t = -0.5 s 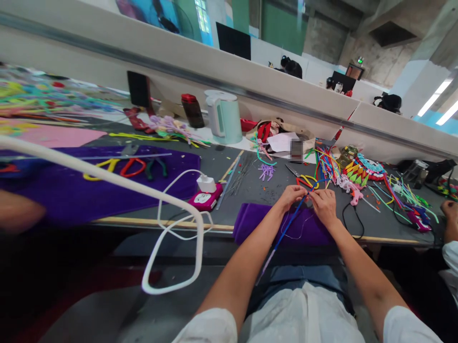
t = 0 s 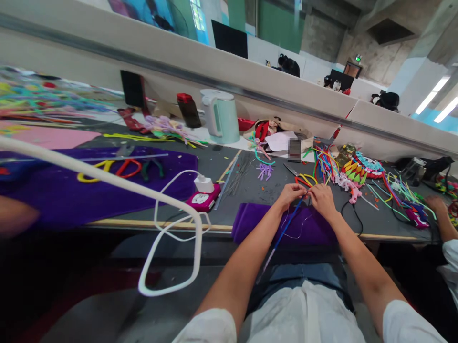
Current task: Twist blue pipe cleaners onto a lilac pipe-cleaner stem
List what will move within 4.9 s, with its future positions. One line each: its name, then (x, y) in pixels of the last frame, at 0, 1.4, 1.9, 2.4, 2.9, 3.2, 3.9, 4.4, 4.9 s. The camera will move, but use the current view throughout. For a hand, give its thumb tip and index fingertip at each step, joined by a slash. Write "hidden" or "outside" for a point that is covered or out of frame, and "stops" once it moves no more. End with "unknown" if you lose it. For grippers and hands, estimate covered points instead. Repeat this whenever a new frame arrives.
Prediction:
blue pipe cleaners on lilac stem: (286, 228) (282, 225) (284, 229) (286, 228) (288, 228) (287, 226) (290, 213) (309, 196) (310, 196)
left hand: (306, 192)/(306, 193) (300, 184)/(299, 185) (303, 187)/(302, 188) (305, 189)/(304, 188) (303, 187)/(302, 187) (304, 188)/(303, 188) (304, 185)/(307, 185) (306, 191)/(309, 195) (310, 202)/(307, 202)
right hand: (309, 194)/(309, 194) (306, 192)/(300, 190) (310, 188)/(307, 188) (309, 184)/(312, 188) (313, 190)/(312, 190) (309, 191)/(307, 190) (311, 187)/(312, 189) (334, 177)/(334, 180) (334, 177)/(336, 180)

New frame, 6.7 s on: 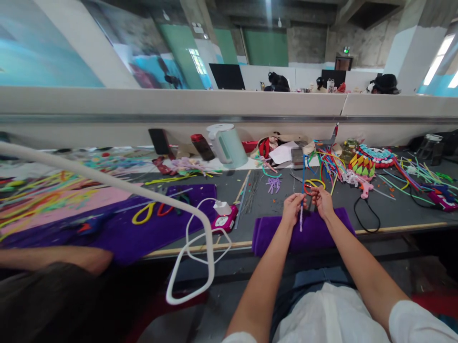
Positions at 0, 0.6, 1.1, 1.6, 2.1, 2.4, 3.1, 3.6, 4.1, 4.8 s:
left hand: (304, 196)/(305, 196) (301, 195)/(302, 195) (302, 195)/(303, 196) (303, 195)/(303, 196) (302, 194)/(303, 195) (307, 196)/(307, 197) (312, 196)/(310, 199) (307, 194)/(300, 186) (306, 195)/(307, 196) (304, 193)/(302, 190)
right hand: (320, 186)/(312, 190) (312, 188)/(311, 188) (309, 189)/(308, 189) (308, 192)/(307, 194) (308, 193)/(305, 194) (309, 193)/(307, 194) (309, 193)/(304, 195) (312, 190)/(310, 193) stops

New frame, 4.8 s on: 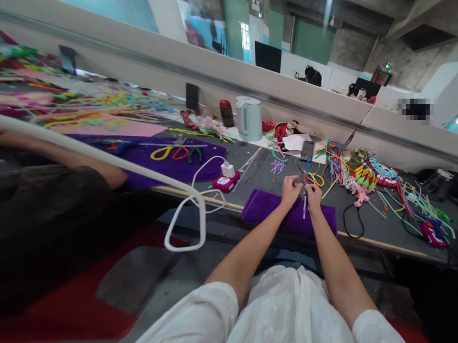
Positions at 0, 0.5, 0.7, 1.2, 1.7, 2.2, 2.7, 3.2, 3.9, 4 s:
left hand: (301, 184)/(300, 181) (301, 183)/(300, 185) (301, 183)/(300, 185) (290, 168)/(288, 164) (293, 154)/(293, 156) (294, 155)/(294, 156) (293, 156)/(294, 157) (292, 154)/(292, 156) (290, 159)/(292, 160) (290, 159)/(293, 162)

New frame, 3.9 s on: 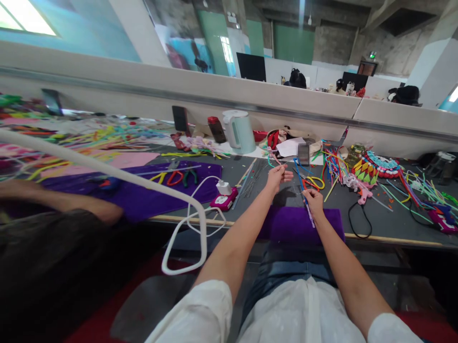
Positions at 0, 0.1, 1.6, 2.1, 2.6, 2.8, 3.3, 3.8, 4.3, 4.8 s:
blue pipe cleaners on lilac stem: (303, 191) (303, 190) (305, 189) (303, 188) (304, 188) (304, 188) (301, 183) (298, 168) stops
left hand: (285, 165)/(288, 166) (286, 166)/(289, 168) (303, 189)/(304, 194) (305, 192)/(303, 195) (306, 192)/(304, 194) (306, 192)/(304, 193) (302, 183)/(301, 184) (300, 166)/(298, 170) (296, 169)/(296, 174) (300, 169)/(299, 174)
right hand: (304, 192)/(304, 194) (305, 191)/(304, 194) (308, 191)/(306, 192) (306, 191)/(304, 191) (307, 191)/(305, 189) (307, 191)/(305, 189) (309, 188)/(306, 187) (309, 166)/(307, 167) (303, 168)/(303, 171) (307, 167)/(307, 168)

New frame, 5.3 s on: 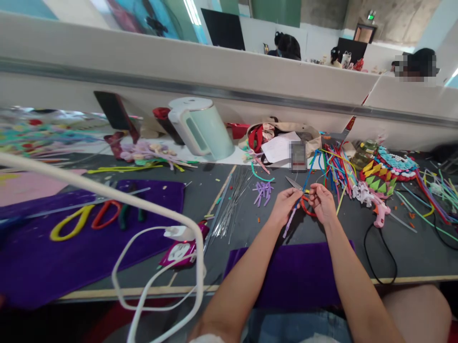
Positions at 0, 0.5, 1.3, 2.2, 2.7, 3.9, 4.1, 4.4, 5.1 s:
blue pipe cleaners on lilac stem: (302, 191) (303, 190) (294, 188) (284, 185) (289, 184) (293, 184) stops
left hand: (304, 192)/(302, 195) (304, 191)/(302, 196) (292, 188)/(290, 194) (278, 184)/(279, 191) (289, 185)/(289, 191) (295, 190)/(294, 192) stops
right hand: (317, 188)/(313, 188) (315, 188)/(314, 189) (294, 192)/(293, 193) (270, 186)/(270, 187) (294, 187)/(293, 187) stops

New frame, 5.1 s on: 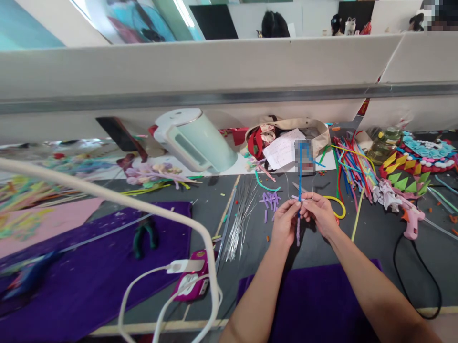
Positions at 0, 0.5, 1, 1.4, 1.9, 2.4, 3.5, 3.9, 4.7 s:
blue pipe cleaners on lilac stem: (300, 194) (295, 194) (299, 195) (309, 195) (309, 195) (311, 196) (304, 199) stops
right hand: (304, 203)/(301, 199) (312, 195)/(310, 195) (319, 194)/(316, 193) (309, 197)/(309, 199) (308, 200)/(307, 203) (309, 199)/(310, 203) (309, 202)/(305, 205) (307, 205)/(301, 201) (309, 203)/(300, 204)

